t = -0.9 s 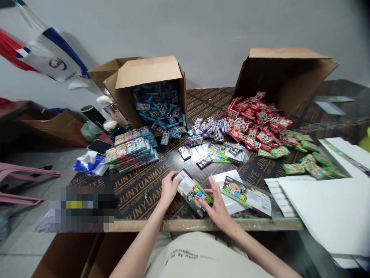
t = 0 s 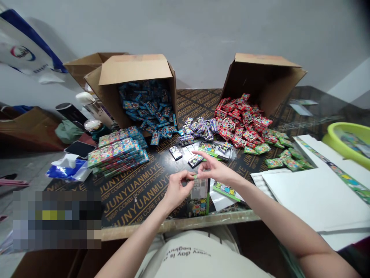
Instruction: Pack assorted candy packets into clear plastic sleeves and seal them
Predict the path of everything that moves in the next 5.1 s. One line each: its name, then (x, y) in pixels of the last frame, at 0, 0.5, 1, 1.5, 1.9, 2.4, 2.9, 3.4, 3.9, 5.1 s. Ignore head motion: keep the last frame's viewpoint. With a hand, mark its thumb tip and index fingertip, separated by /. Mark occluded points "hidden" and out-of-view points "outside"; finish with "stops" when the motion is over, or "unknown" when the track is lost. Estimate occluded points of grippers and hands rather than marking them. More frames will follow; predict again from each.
clear candy sleeve with printed card: (199, 195) (199, 195) (194, 174) (191, 196) (186, 199) (183, 199) (150, 173) (125, 179) stops
clear candy sleeve with printed card: hidden hidden hidden hidden hidden hidden hidden (212, 152) (214, 151) (181, 196)
left hand: (194, 182)/(195, 182) (196, 179)/(195, 172) (178, 186)/(172, 169) (190, 182)/(193, 176) (185, 182)/(184, 182) (186, 182)/(182, 181) (152, 178)/(154, 170) (141, 179)/(140, 170) (170, 174)/(169, 165) (184, 182)/(189, 179)
right hand: (199, 177)/(193, 153) (200, 168)/(203, 145) (209, 165)/(216, 148) (205, 163)/(205, 154) (188, 175)/(191, 178) (184, 176)/(186, 172) (199, 167)/(199, 162) (209, 157)/(207, 149) (214, 151)/(208, 149) (192, 177)/(194, 154)

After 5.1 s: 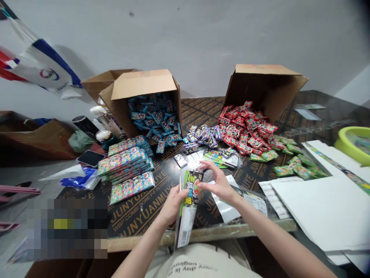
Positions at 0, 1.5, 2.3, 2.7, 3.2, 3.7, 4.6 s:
clear candy sleeve with printed card: (187, 205) (198, 202) (200, 207) (202, 208) (203, 209) (203, 211) (173, 200)
left hand: (191, 191)/(196, 188) (186, 181)/(191, 181) (196, 188)/(195, 188) (198, 195)/(198, 196) (199, 196)/(201, 199) (201, 199)/(208, 197) (147, 205)/(145, 201)
right hand: (199, 186)/(200, 163) (208, 175)/(200, 179) (203, 186)/(202, 185) (208, 190)/(205, 189) (212, 190)/(209, 190) (213, 204)/(206, 196) (180, 142)/(181, 140)

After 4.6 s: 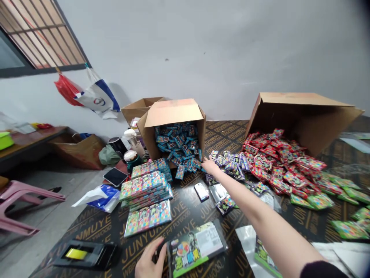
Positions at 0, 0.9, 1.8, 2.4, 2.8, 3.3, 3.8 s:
clear candy sleeve with printed card: (195, 248) (195, 247) (207, 248) (195, 256) (192, 257) (195, 261) (203, 254)
blue candy packet: hidden (210, 189) (235, 243) hidden hidden hidden hidden
purple candy packet: (226, 205) (226, 205) (226, 205) (222, 213) (218, 244) (231, 240) (226, 246)
left hand: (166, 249)/(163, 242) (216, 260)/(213, 224) (223, 264)/(215, 217) (220, 245)/(207, 218) (217, 232)/(207, 215) (211, 272)/(210, 226) (216, 264)/(208, 219)
right hand: (202, 169)/(202, 166) (209, 196)/(205, 179) (241, 268)/(242, 225) (221, 225)/(225, 197) (232, 275)/(228, 239) (235, 265)/(233, 228) (235, 262)/(231, 227)

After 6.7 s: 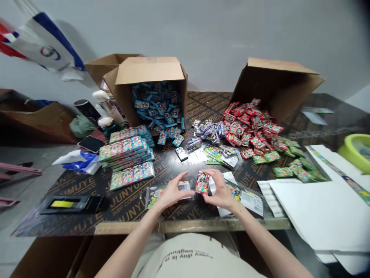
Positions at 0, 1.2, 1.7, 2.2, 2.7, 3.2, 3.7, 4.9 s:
clear candy sleeve with printed card: (168, 195) (172, 195) (170, 196) (170, 196) (170, 196) (170, 196) (173, 194) (192, 197)
green candy packet: hidden hidden (235, 172) (200, 181) (203, 178) (193, 193) (198, 193) hidden
left hand: (194, 198)/(189, 174) (184, 198)/(186, 176) (200, 189)/(199, 175) (196, 179)/(196, 184) (199, 187)/(199, 187) (191, 182)/(192, 185) (181, 206)/(183, 177) (186, 173)/(184, 171)
right hand: (206, 194)/(202, 174) (255, 155)/(270, 151) (241, 164)/(229, 168) (202, 195)/(207, 169) (201, 187)/(208, 164) (199, 205)/(194, 181) (200, 205)/(196, 180) (202, 169)/(203, 163)

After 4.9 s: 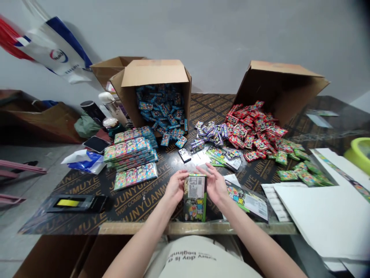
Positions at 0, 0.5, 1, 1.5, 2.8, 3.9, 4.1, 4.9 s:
clear candy sleeve with printed card: (195, 198) (196, 198) (195, 199) (197, 199) (195, 196) (197, 198) (197, 200) (179, 196)
white sticker sheet: (231, 192) (231, 192) (231, 192) (231, 192) (231, 192) (231, 192) (231, 192) (230, 199)
left hand: (190, 174)/(188, 172) (194, 177)/(192, 175) (194, 181)/(192, 184) (197, 182)/(201, 183) (191, 179)/(193, 178) (194, 183)/(195, 184) (197, 183)/(194, 185) (183, 192)/(184, 179)
right hand: (206, 170)/(206, 164) (204, 176)/(202, 174) (210, 177)/(203, 177) (234, 177)/(234, 176) (238, 177)/(236, 178) (196, 177)/(198, 178) (195, 179)/(199, 180) (216, 181)/(215, 182)

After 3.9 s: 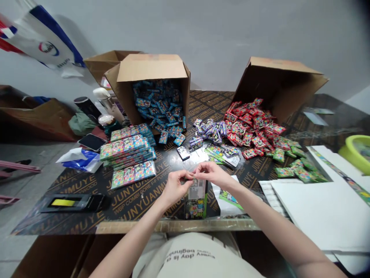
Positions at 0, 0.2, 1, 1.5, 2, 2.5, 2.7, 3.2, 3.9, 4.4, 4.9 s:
clear candy sleeve with printed card: (197, 197) (196, 198) (179, 194) (176, 184) (191, 195) (191, 195) (192, 197) (192, 198) (192, 199) (192, 201) (177, 188)
left hand: (193, 182)/(194, 182) (196, 182)/(194, 183) (182, 190)/(183, 178) (195, 190)/(196, 178) (188, 177)/(186, 171) (188, 178)/(186, 170) (189, 176)/(188, 171) (191, 179)/(189, 180) (188, 182)/(195, 181) (192, 183)/(188, 184) (176, 187)/(176, 179)
right hand: (195, 176)/(198, 177) (194, 177)/(198, 178) (215, 179)/(214, 180) (214, 180)/(215, 179) (213, 179)/(215, 180) (217, 180)/(214, 181) (215, 174)/(216, 166) (199, 175)/(201, 165) (203, 167)/(203, 166) (189, 179)/(194, 179) (203, 166)/(203, 161)

